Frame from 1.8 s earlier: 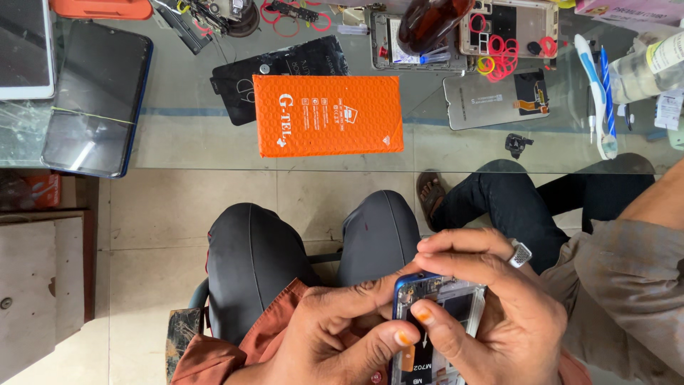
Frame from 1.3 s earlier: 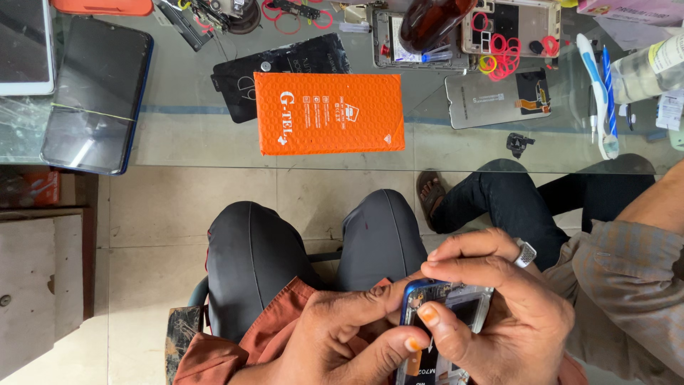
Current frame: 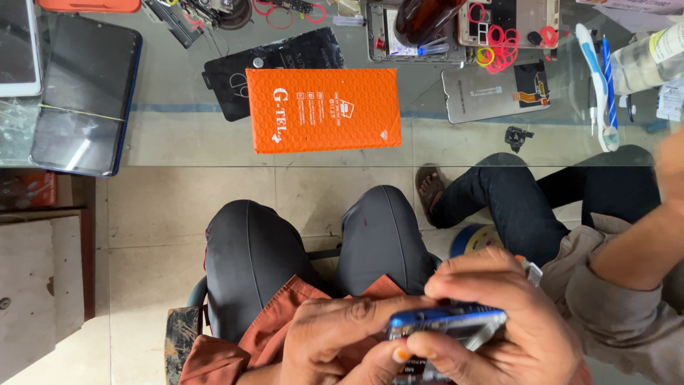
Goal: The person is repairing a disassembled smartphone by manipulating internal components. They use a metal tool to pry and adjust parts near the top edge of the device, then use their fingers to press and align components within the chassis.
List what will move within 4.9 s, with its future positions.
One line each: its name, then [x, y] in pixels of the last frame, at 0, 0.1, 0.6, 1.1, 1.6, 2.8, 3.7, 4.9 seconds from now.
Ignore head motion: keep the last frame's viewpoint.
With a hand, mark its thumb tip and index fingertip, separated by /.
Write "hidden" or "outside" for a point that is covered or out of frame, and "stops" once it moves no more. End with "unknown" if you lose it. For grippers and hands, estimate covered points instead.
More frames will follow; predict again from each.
blue opened smartphone chassis: [440, 348] [454, 343] [438, 347] [426, 323] [425, 321] [395, 313] [397, 305] [398, 302]
left hand: [407, 345]/[415, 301] [406, 349]/[419, 309] [409, 358]/[413, 325] [401, 337]/[409, 319] [404, 334]/[400, 318] [369, 272]/[368, 271] [370, 265]/[365, 263] [377, 261]/[383, 256]
right hand: [421, 347]/[448, 281] [430, 361]/[463, 288] [470, 374]/[492, 342] [461, 377]/[484, 359] [449, 377]/[483, 346] [414, 255]/[419, 234] stops

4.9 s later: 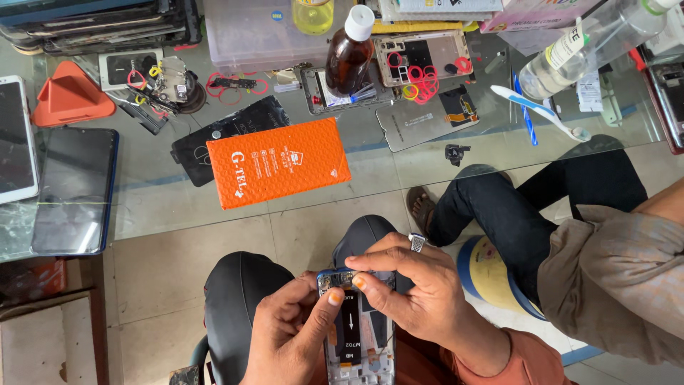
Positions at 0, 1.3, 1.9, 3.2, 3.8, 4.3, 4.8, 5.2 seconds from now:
blue opened smartphone chassis: [358, 332] [340, 304] [335, 296] [287, 191] [287, 193] [290, 197] [291, 198] [298, 197]
left hand: [339, 296]/[346, 291] [325, 251]/[326, 266] [316, 247]/[324, 254] [251, 148]/[262, 151] [253, 148]/[263, 158] [262, 150]/[267, 168] [273, 153]/[269, 173] [281, 153]/[270, 177]
right hand: [360, 280]/[357, 262] [342, 237]/[337, 222] [346, 237]/[341, 212] [376, 180]/[378, 180] [368, 177]/[372, 181] [327, 175]/[328, 131] [298, 149]/[290, 127] [305, 140]/[297, 128]

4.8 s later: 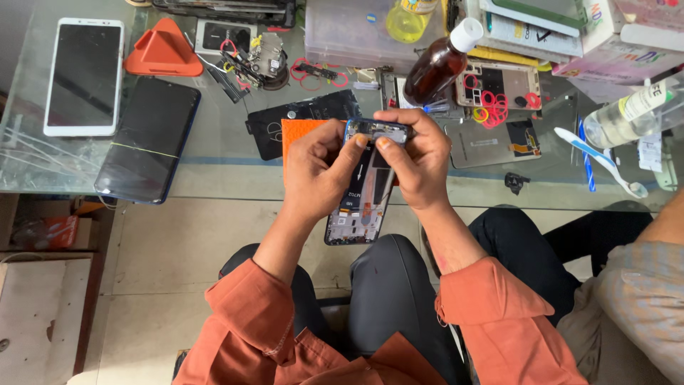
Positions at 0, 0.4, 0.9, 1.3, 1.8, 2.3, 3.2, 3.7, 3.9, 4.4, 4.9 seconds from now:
right hand: [385, 139]/[382, 118] [388, 133]/[383, 121] [385, 130]/[381, 116] [388, 136]/[382, 119] [385, 136]/[379, 121] [382, 140]/[375, 126] [377, 141]/[369, 129] [380, 141]/[370, 130] [379, 138]/[369, 128] [377, 142]/[366, 128] [379, 141]/[370, 136]

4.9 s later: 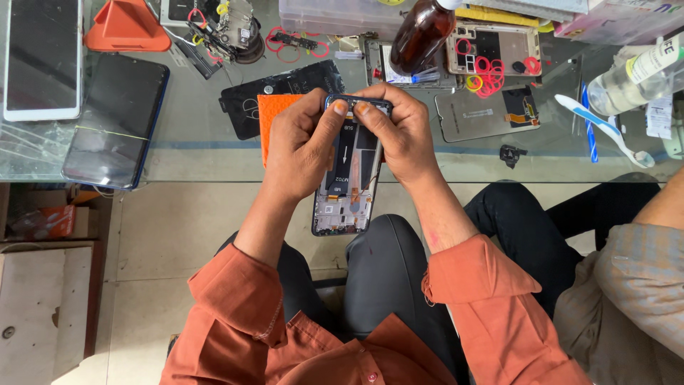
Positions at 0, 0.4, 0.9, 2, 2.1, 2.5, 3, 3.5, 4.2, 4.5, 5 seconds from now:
right hand: [362, 108]/[353, 104] [364, 103]/[380, 66] [454, 145]/[445, 153] [575, 124]/[578, 127] [578, 122]/[583, 128] [573, 130]/[579, 133] [562, 131]/[571, 142] [561, 125]/[570, 129] [561, 127]/[568, 135] [562, 126]/[570, 132] [568, 126]/[575, 131]

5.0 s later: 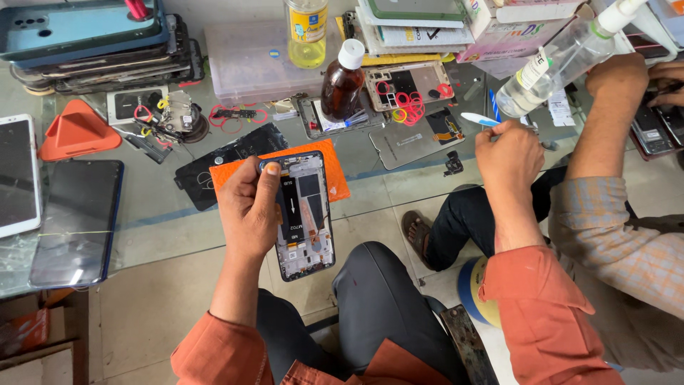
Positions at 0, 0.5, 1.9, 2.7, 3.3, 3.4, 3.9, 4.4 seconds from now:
thin metal tweezers: [485, 96] [485, 96] [485, 96] [485, 96] [485, 96] [485, 96] [475, 112] [479, 120]
left hand: [273, 164]/[273, 189] [272, 163]/[273, 187] [259, 166]/[262, 189] stops
right hand: [489, 131]/[497, 133] [494, 136]/[500, 140] [496, 126]/[501, 106] [502, 113]/[510, 108] [488, 108]/[496, 111] [477, 113]/[490, 119] [485, 121]/[493, 122] [480, 136]/[490, 128]

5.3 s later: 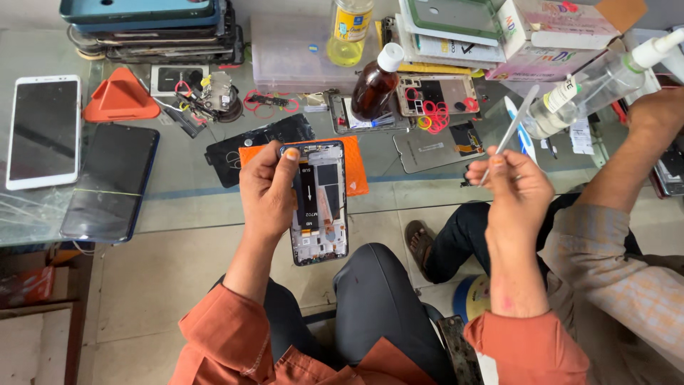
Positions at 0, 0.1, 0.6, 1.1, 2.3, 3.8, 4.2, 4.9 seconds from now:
thin metal tweezers: [510, 134] [491, 144] [407, 180] [405, 168] [397, 170] [361, 187] [358, 186] [370, 190]
left hand: [291, 151]/[291, 175] [291, 151]/[293, 174] [289, 146]/[289, 170] [289, 151]/[288, 173] [297, 159]/[295, 180] [299, 167]/[297, 186] stops
right hand: [494, 159]/[490, 152] [476, 168]/[470, 161] [394, 179]/[395, 173] [397, 168]/[401, 163] [406, 176]/[400, 164] [351, 181]/[353, 171] [348, 179]/[350, 171] [357, 187]/[358, 178]

